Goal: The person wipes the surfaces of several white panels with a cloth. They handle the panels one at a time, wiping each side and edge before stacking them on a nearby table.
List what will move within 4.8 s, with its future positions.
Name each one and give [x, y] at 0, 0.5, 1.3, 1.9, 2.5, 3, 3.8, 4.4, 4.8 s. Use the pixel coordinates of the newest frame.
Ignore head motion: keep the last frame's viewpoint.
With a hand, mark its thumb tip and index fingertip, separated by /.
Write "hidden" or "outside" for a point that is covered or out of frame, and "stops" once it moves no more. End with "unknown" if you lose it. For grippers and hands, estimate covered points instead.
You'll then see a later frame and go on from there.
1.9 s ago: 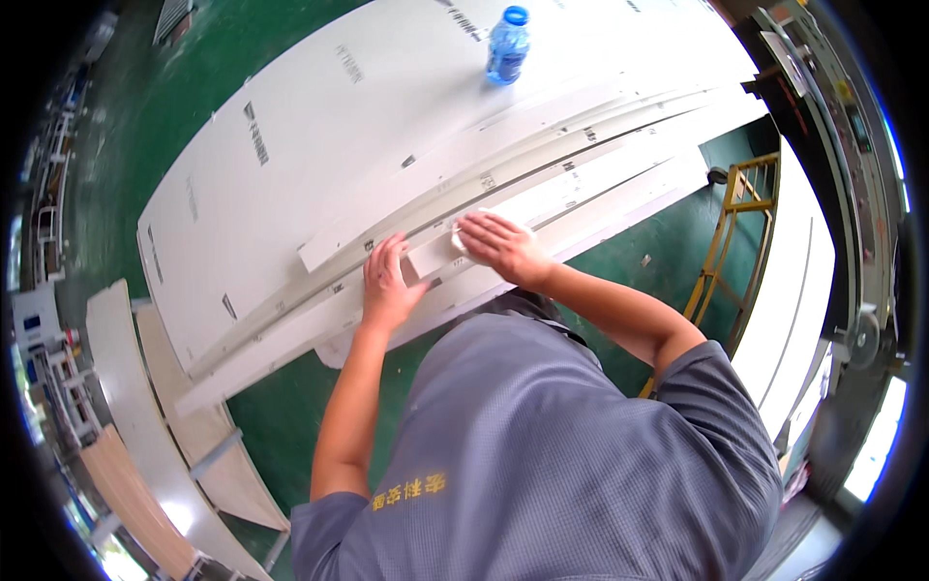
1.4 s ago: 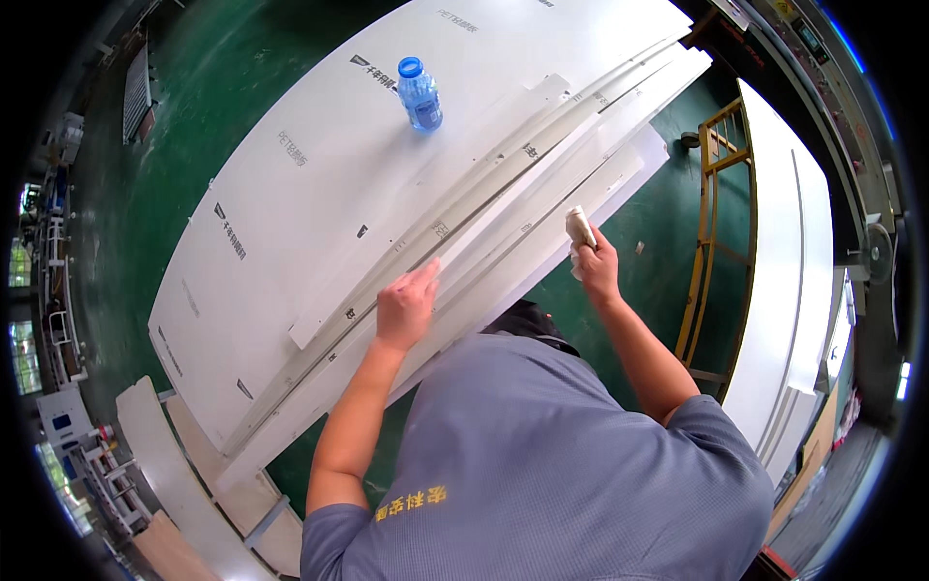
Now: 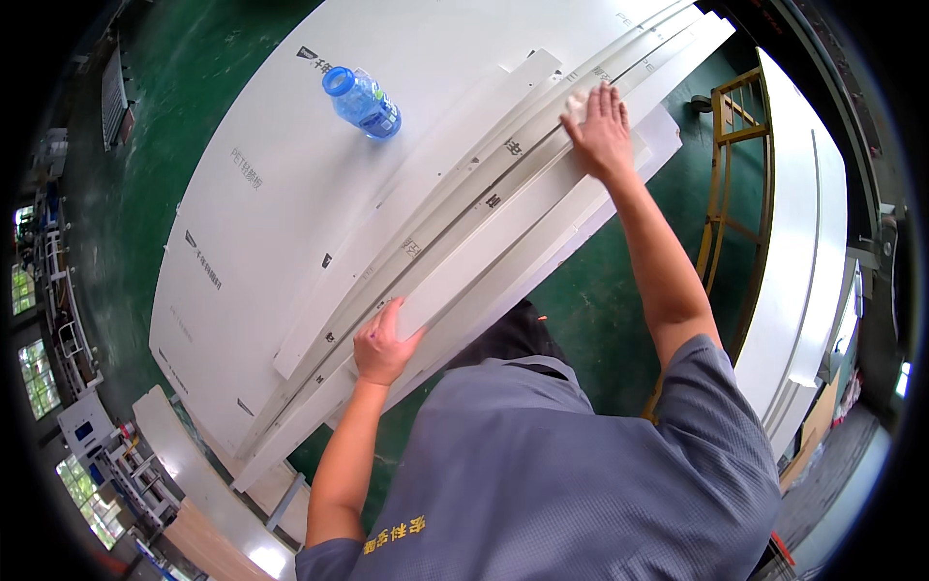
white wiping cloth: [584, 110] [530, 147] [579, 137] [386, 327] [382, 343] [501, 204] [623, 226] [539, 249] [425, 309]
narrow white panel: [508, 222] [498, 229] [472, 252] [442, 277] [442, 277] [450, 268] [392, 211] [392, 203] [392, 203]
long narrow white panel: [520, 261] [520, 261] [520, 261] [520, 261] [520, 261] [520, 261] [520, 261] [485, 283] [477, 254]
left hand: [421, 329]/[399, 300] [416, 329]/[395, 300] [384, 359]/[361, 336] [382, 357]/[360, 338] [384, 351]/[363, 334] [381, 360]/[354, 335] [381, 286]/[362, 258] [411, 380]/[399, 356] [378, 392]/[360, 362]
right hand: [542, 133]/[576, 97] [516, 157]/[553, 116] [553, 173]/[565, 130] [409, 354]/[376, 318] [406, 360]/[371, 325] [531, 215]/[489, 188] [615, 238]/[618, 210] [550, 278]/[542, 239] [454, 327]/[421, 306]

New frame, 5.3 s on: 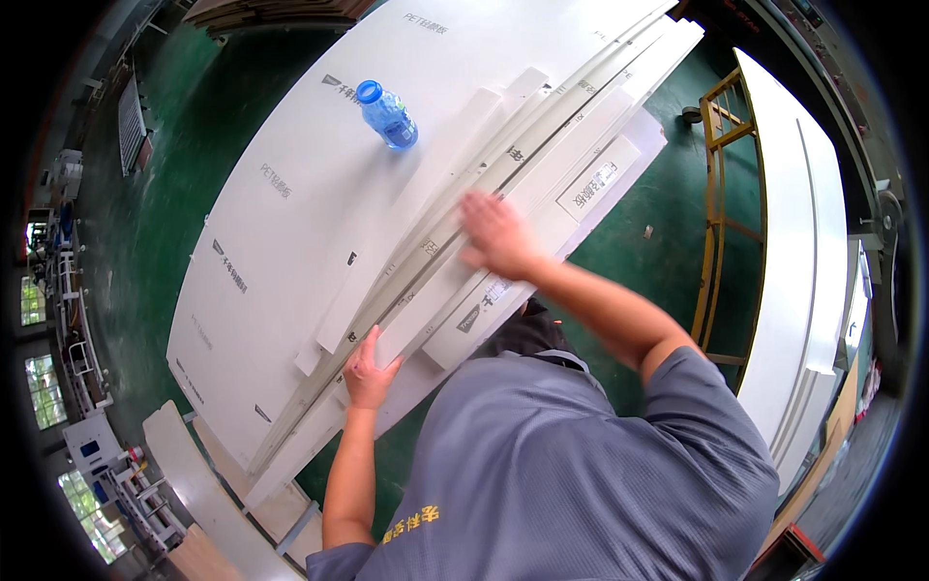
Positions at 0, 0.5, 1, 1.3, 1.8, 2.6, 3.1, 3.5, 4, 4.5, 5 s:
white wiping cloth: [476, 215] [499, 181] [611, 82] [612, 92] [593, 117] [369, 359] [359, 362] [376, 350] [400, 317] [392, 342] [356, 387]
long narrow white panel: [482, 241] [485, 256] [506, 241] [511, 234] [497, 249] [472, 256] [465, 255] [466, 255] [463, 266] [459, 270] [441, 286]
left hand: [400, 360]/[375, 327] [401, 369]/[374, 348] [391, 379]/[366, 357] [396, 383]/[372, 361] [417, 358]/[391, 342] [379, 374]/[358, 361] [383, 368]/[361, 357] [384, 370]/[359, 358] [381, 375]/[358, 358] [380, 375]/[360, 359] [369, 384]/[350, 367]
right hand: [466, 245]/[468, 199] [483, 222]/[493, 171] [571, 98]/[608, 80] [584, 109]/[614, 89] [584, 137]/[595, 101] [396, 372]/[373, 333] [390, 377]/[354, 345] [412, 349]/[370, 328] [428, 327]/[390, 308] [413, 374]/[381, 348] [396, 387]/[360, 370]

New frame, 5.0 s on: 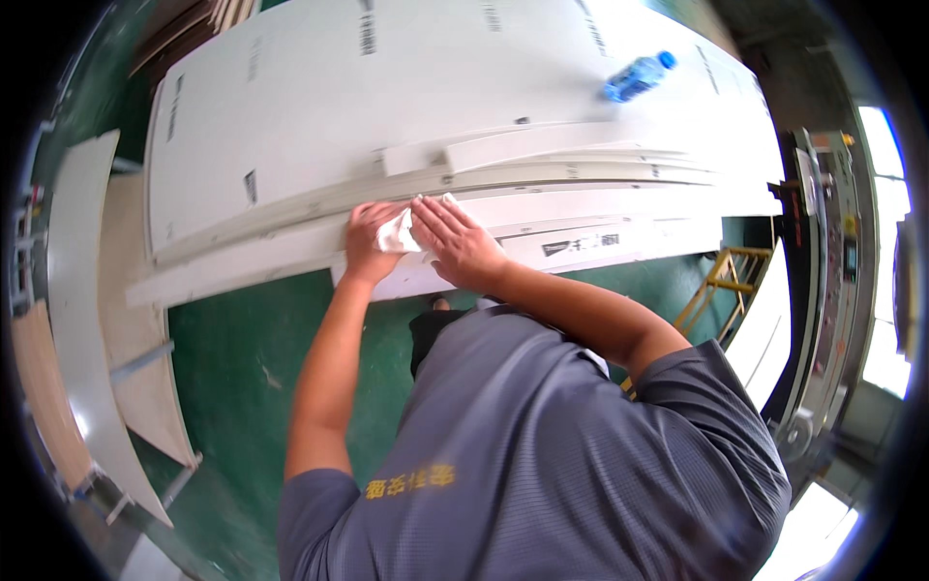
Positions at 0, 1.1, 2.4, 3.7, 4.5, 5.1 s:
white wiping cloth: [402, 231] [735, 240] [676, 186] [671, 189] [535, 189] [384, 224]
long narrow white panel: [552, 208] [647, 209] [629, 211] [603, 215] [573, 209] [540, 213]
left hand: [413, 238]/[412, 207] [526, 230]/[536, 201] [501, 236]/[518, 199] [448, 244]/[451, 201] [383, 252]/[378, 218] [403, 247]/[392, 211]
right hand: [446, 260]/[428, 216] [721, 243]/[727, 235] [670, 188]/[694, 188] [660, 201]/[678, 184] [518, 224]/[545, 179] [426, 253]/[403, 208]

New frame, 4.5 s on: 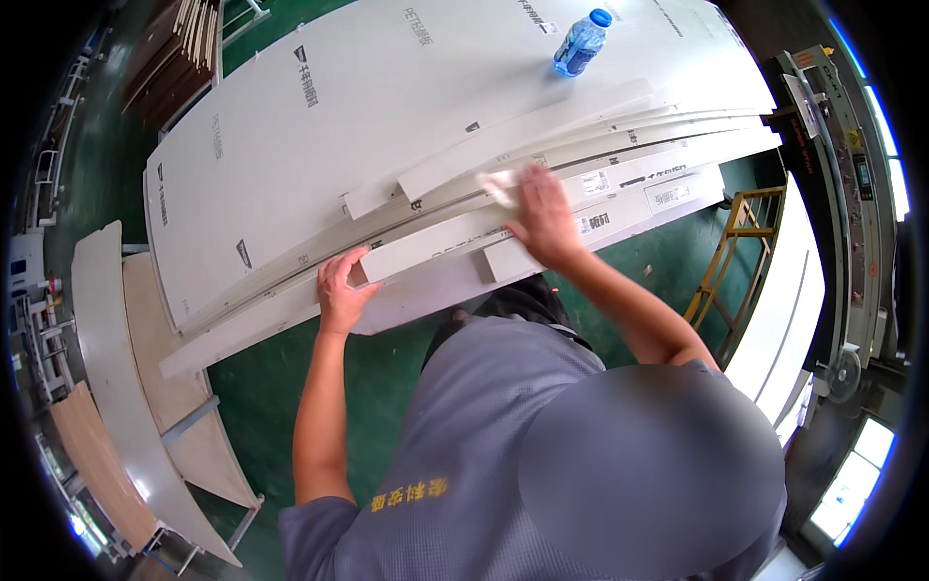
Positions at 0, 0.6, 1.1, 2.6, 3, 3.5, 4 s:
white wiping cloth: [505, 189] [368, 260] [391, 267] [621, 261] [634, 269] [698, 248] [591, 164]
long narrow white panel: [549, 199] [511, 214] [519, 208] [552, 111] stops
medium white panel with logo: [581, 229] [581, 229] [581, 229] [581, 229] [562, 237] [586, 236] [569, 199]
left hand: [376, 284]/[363, 255] [393, 275]/[374, 246] [376, 277]/[365, 250] [470, 156]/[478, 111] [499, 287]/[522, 259] [496, 287]/[516, 245] [483, 250]/[489, 198]
right hand: [497, 228]/[513, 177] [413, 277]/[380, 242] [437, 270]/[407, 244] [615, 276]/[613, 266] [631, 280]/[628, 274] [691, 259]/[694, 252] [594, 181]/[614, 152]

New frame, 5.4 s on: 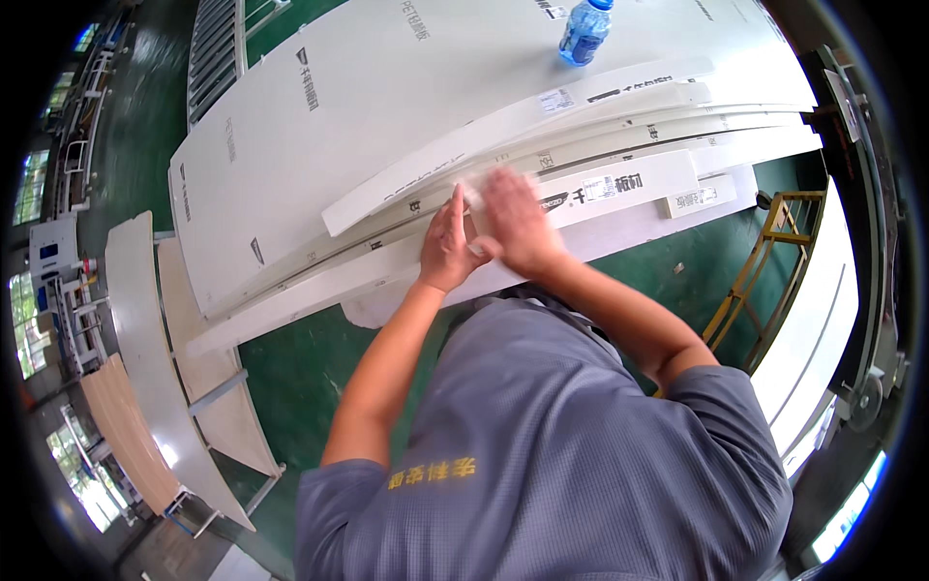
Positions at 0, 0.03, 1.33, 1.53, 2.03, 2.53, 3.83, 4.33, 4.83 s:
white wiping cloth: [486, 196] [473, 205] [675, 212] [663, 228] [672, 174] [630, 137] [461, 199] [476, 229] [458, 247]
medium white panel with logo: [598, 190] [598, 190] [589, 188] [578, 160] [559, 193] [551, 202] [580, 188] [574, 191] [573, 193]
left hand: [495, 246]/[455, 183] [496, 246]/[454, 181] [499, 236]/[514, 202] [490, 217]/[488, 192] [481, 228]/[466, 180] [466, 260]/[454, 208] [475, 252]/[435, 192] [481, 251]/[439, 193] [473, 249]/[449, 196]
right hand: [483, 239]/[496, 181] [463, 253]/[473, 193] [675, 234]/[678, 213] [662, 258]/[662, 235] [680, 205]/[687, 178] [598, 158]/[638, 133] [468, 248]/[469, 190] [525, 257]/[490, 229] [496, 267]/[466, 247]

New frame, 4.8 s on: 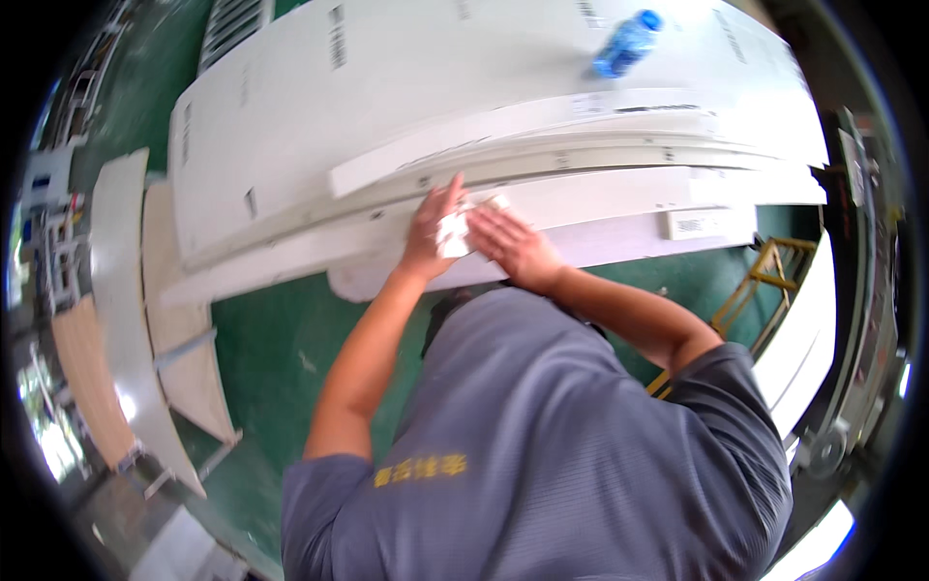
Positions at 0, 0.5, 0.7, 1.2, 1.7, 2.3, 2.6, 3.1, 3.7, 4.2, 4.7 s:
white wiping cloth: [462, 229] [720, 224] [666, 254] [660, 284] [662, 320] [750, 169] [735, 126] [614, 184] [639, 227] [635, 229] [632, 235]
medium white panel with logo: [584, 196] [585, 195] [591, 174] [562, 108] [551, 104] stops
short white panel: [701, 224] [701, 224] [701, 224] [701, 224] [698, 235] [727, 234] [690, 200] [638, 227] [589, 255] [587, 258] [583, 260]
left hand: [475, 234]/[463, 176] [540, 234]/[551, 177] [545, 211]/[555, 159] [537, 146]/[554, 103] [654, 257]/[676, 228] [696, 221]/[691, 231] [651, 181]/[658, 179] [591, 227]/[600, 230] [564, 253]/[544, 247] [560, 256]/[546, 249] [556, 254]/[539, 247]
right hand: [496, 256]/[470, 230] [709, 244]/[709, 229] [660, 280]/[664, 259] [650, 299]/[655, 289] [666, 328]/[665, 319] [718, 187]/[759, 178] [701, 137]/[746, 122] [607, 235]/[628, 189] [605, 231]/[636, 224] [593, 226]/[627, 218] [596, 236]/[630, 230]

